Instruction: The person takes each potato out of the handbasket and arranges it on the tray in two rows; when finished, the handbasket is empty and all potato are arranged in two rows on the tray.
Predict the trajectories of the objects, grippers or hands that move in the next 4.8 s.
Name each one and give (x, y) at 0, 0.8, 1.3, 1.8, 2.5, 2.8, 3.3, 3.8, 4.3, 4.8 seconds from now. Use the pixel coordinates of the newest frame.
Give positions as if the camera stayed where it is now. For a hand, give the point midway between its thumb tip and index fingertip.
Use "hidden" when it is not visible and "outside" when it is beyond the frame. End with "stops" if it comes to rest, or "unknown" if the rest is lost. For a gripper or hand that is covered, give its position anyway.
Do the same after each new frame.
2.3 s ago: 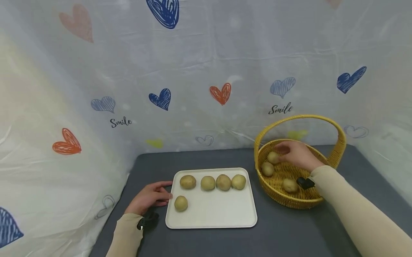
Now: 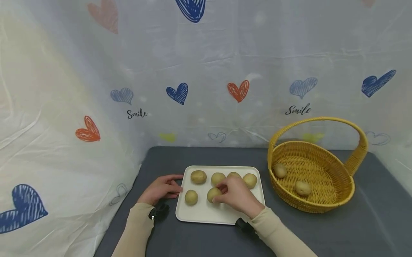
right hand: (212, 196) (207, 199) (208, 199) (208, 199) (210, 198) (232, 196) (300, 185) stops

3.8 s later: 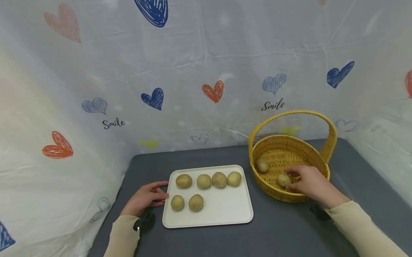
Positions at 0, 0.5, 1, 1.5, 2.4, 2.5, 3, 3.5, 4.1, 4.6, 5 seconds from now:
round yellow-brown potato: (284, 181) (284, 180) (284, 179) (264, 173) (215, 197) stops
right hand: (283, 180) (282, 180) (282, 179) (260, 174) (213, 199) stops

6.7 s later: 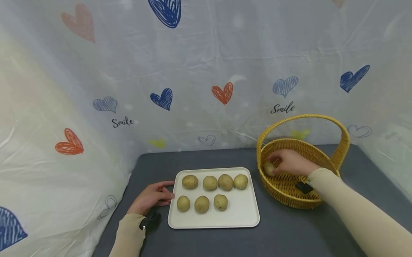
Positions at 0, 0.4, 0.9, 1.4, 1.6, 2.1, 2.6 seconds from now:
round yellow-brown potato: (270, 168) (270, 168) (271, 168) (275, 171) (267, 179) (243, 195) (240, 200)
right hand: (267, 167) (267, 169) (268, 169) (269, 171) (261, 180) (238, 196) (235, 200)

